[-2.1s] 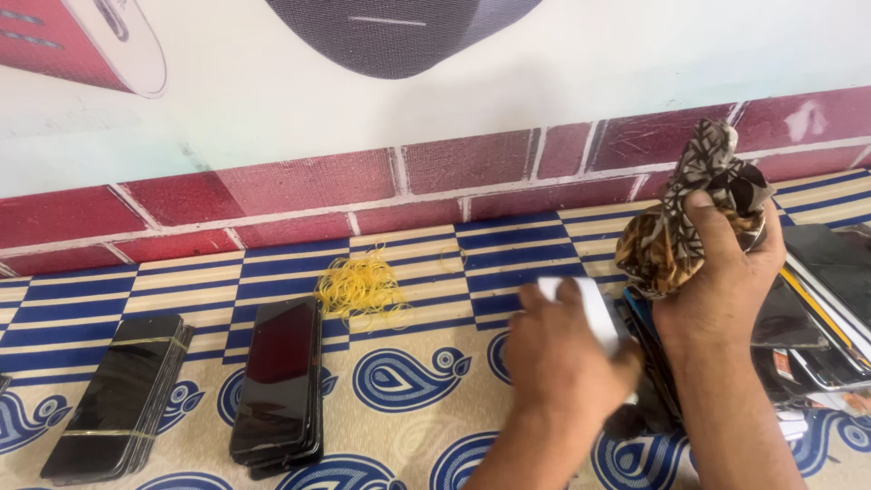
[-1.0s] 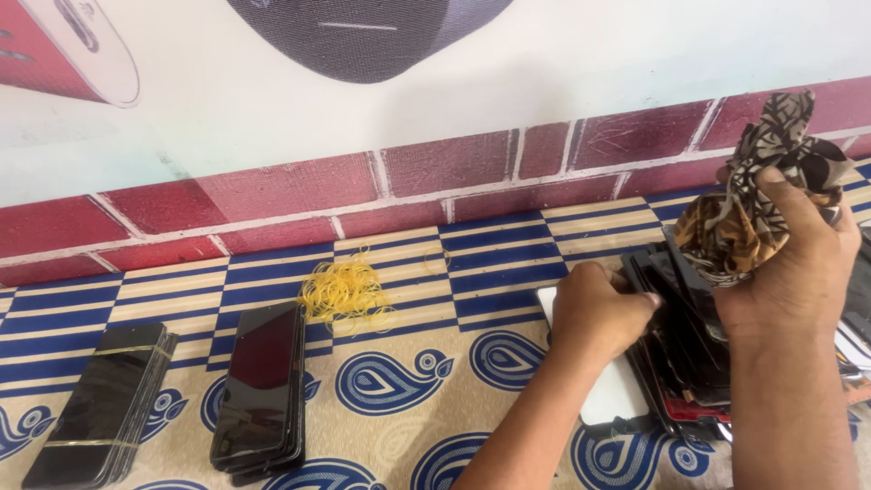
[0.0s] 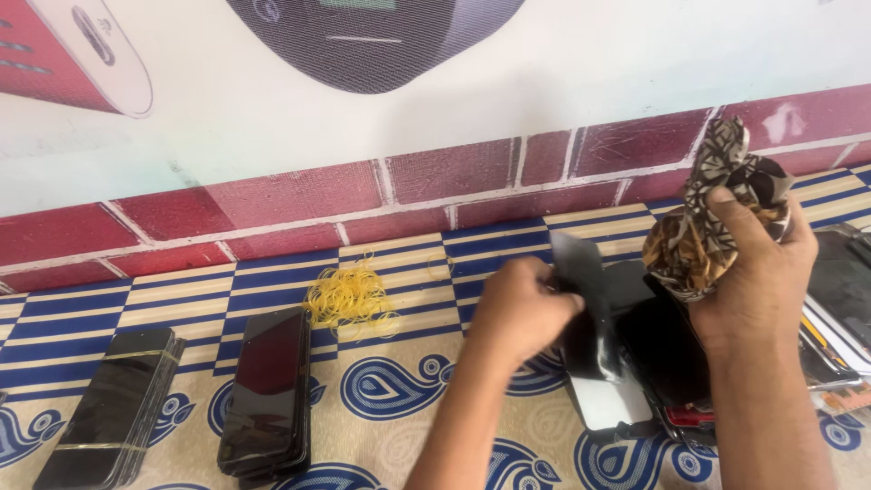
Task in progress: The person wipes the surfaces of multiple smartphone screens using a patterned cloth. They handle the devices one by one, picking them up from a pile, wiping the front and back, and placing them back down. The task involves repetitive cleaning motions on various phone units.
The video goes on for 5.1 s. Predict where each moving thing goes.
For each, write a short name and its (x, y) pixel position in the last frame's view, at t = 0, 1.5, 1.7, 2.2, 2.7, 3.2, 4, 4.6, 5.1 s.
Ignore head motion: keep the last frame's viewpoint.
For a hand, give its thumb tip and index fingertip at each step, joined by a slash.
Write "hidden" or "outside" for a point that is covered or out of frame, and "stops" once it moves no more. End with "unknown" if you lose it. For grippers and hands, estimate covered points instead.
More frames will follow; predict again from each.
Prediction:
patterned cloth: (708, 215) (441, 328) (448, 297) (444, 304) (441, 313) (440, 323) (519, 303) (526, 284) (509, 292)
phone screen with blue backing: (582, 306) (440, 280) (472, 280) (458, 282) (447, 281) (441, 282) (464, 298) (448, 281) (484, 298)
left hand: (577, 305)/(561, 290) (404, 260)/(432, 226) (436, 268)/(482, 255) (395, 268)/(479, 248) (380, 267)/(464, 243) (386, 269)/(456, 244) (464, 271)/(434, 228) (435, 270)/(454, 262) (475, 284)/(506, 279)
right hand: (713, 195)/(735, 177) (453, 348)/(445, 316) (465, 316)/(455, 281) (459, 325)/(448, 293) (460, 334)/(446, 299) (457, 354)/(442, 310) (503, 294)/(501, 278) (523, 265)/(522, 247) (505, 292)/(506, 275)

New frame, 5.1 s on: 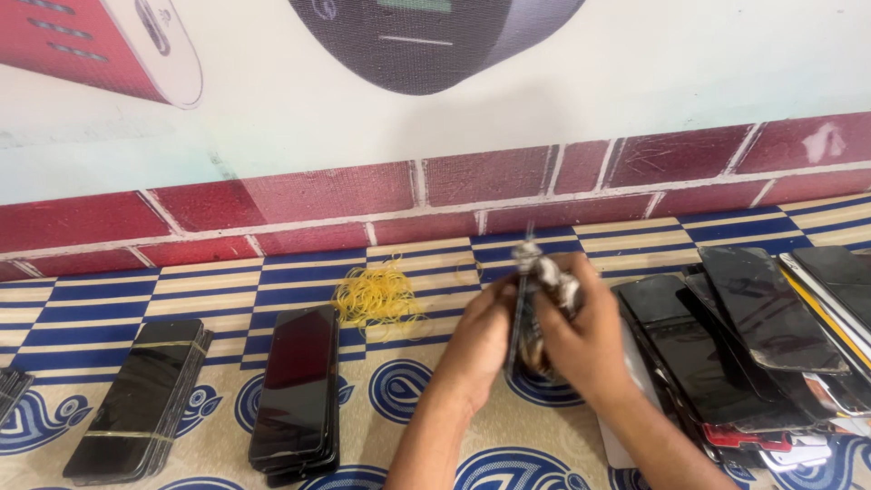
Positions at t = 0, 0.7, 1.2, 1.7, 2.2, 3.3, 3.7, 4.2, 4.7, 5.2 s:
patterned cloth: (547, 297) (574, 287) (548, 300) (545, 304) (560, 299) (402, 329) (370, 334) (399, 328) (410, 321) (495, 299)
phone screen with blue backing: (520, 302) (483, 276) (493, 281) (505, 286) (525, 281) (321, 326) (299, 357) (309, 333) (317, 335) (292, 385)
left hand: (512, 287)/(542, 284) (464, 264)/(458, 246) (463, 273)/(460, 256) (482, 283)/(448, 239) (511, 291)/(514, 297) (341, 356)/(293, 321) (318, 389)/(245, 363) (345, 363)/(272, 303) (334, 356)/(292, 319) (513, 327)/(474, 257)
right hand: (543, 297)/(545, 279) (576, 266)/(580, 262) (545, 276)/(546, 276) (541, 285)/(537, 269) (559, 278)/(552, 264) (397, 315)/(402, 302) (371, 320)/(379, 316) (395, 309)/(396, 298) (408, 303)/(410, 293) (526, 246)/(478, 264)

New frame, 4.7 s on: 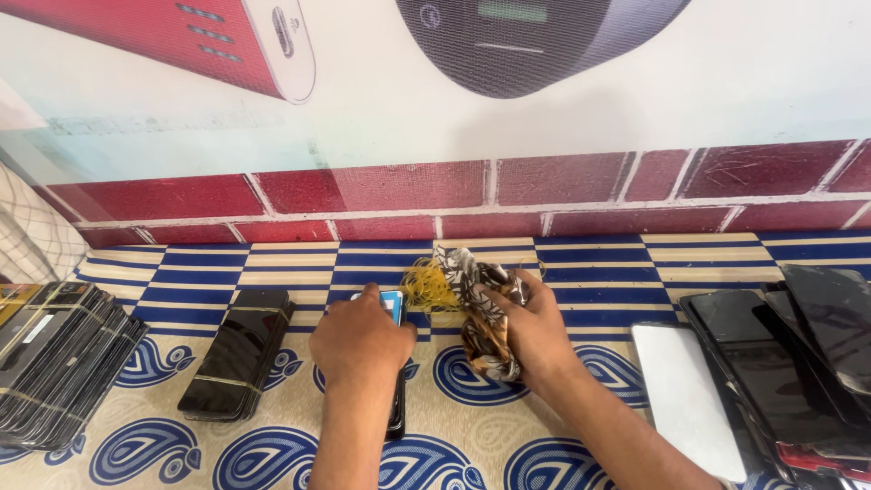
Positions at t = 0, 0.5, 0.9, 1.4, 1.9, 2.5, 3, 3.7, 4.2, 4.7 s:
patterned cloth: (483, 306) (572, 291) (737, 310) (802, 323) (827, 311) (802, 322) (781, 331) stops
phone screen with blue backing: (384, 313) (359, 357) stops
dark glossy phone screen: (849, 328) (849, 328) (830, 302) outside (870, 307) (817, 290) stops
yellow rubber band: hidden hidden hidden hidden hidden hidden (468, 301) (476, 283) (495, 284) (500, 273)
left hand: (407, 331)/(371, 294) (590, 320)/(553, 250) (744, 302)/(712, 266) (812, 326)/(760, 286) (829, 352)/(785, 309) (598, 280)/(595, 250) (437, 296)/(457, 285) (456, 271)/(466, 256) (488, 286)/(492, 284) (483, 283)/(487, 276)
right hand: (482, 289)/(483, 280) (608, 244)/(555, 258) (787, 322)/(855, 278) outside (851, 348)/outside (655, 307)/(659, 261) (485, 310)/(481, 297) (497, 294)/(499, 288) (507, 289)/(509, 291) (522, 271)/(518, 265)

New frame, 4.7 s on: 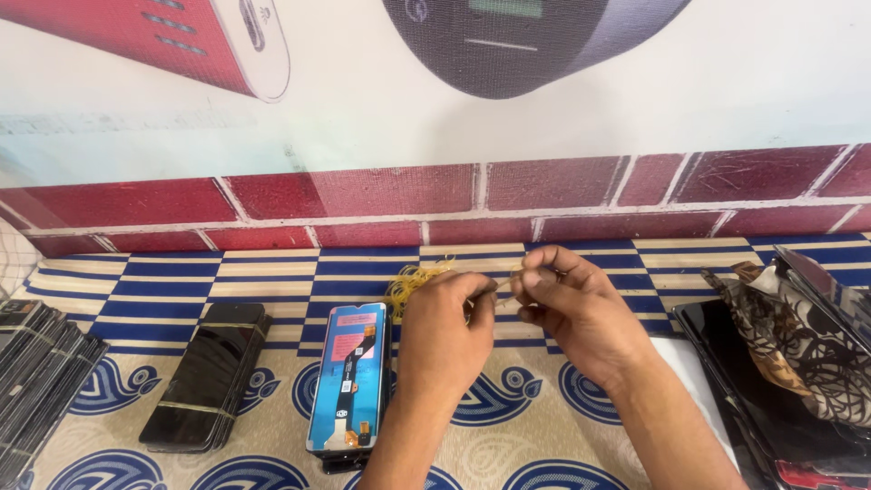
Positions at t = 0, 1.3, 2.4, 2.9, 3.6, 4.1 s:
phone screen with blue backing: (348, 377) (369, 372) (498, 375) (488, 369) (492, 380) (494, 368)
loose stack of phone screens: (354, 402) (360, 392) (481, 347) (475, 344) (478, 350) (484, 348)
yellow rubber band: (506, 282) (491, 302) (540, 311) (540, 294) (544, 313) (534, 347)
left hand: (489, 293)/(493, 286) (388, 353)/(335, 364) (497, 407)/(476, 307) (479, 402)/(451, 320) (497, 396)/(451, 316) (499, 387)/(469, 328)
right hand: (530, 279)/(526, 273) (475, 323)/(471, 287) (532, 346)/(514, 269) (539, 291)/(516, 263) (533, 324)/(519, 294) (524, 385)/(518, 303)

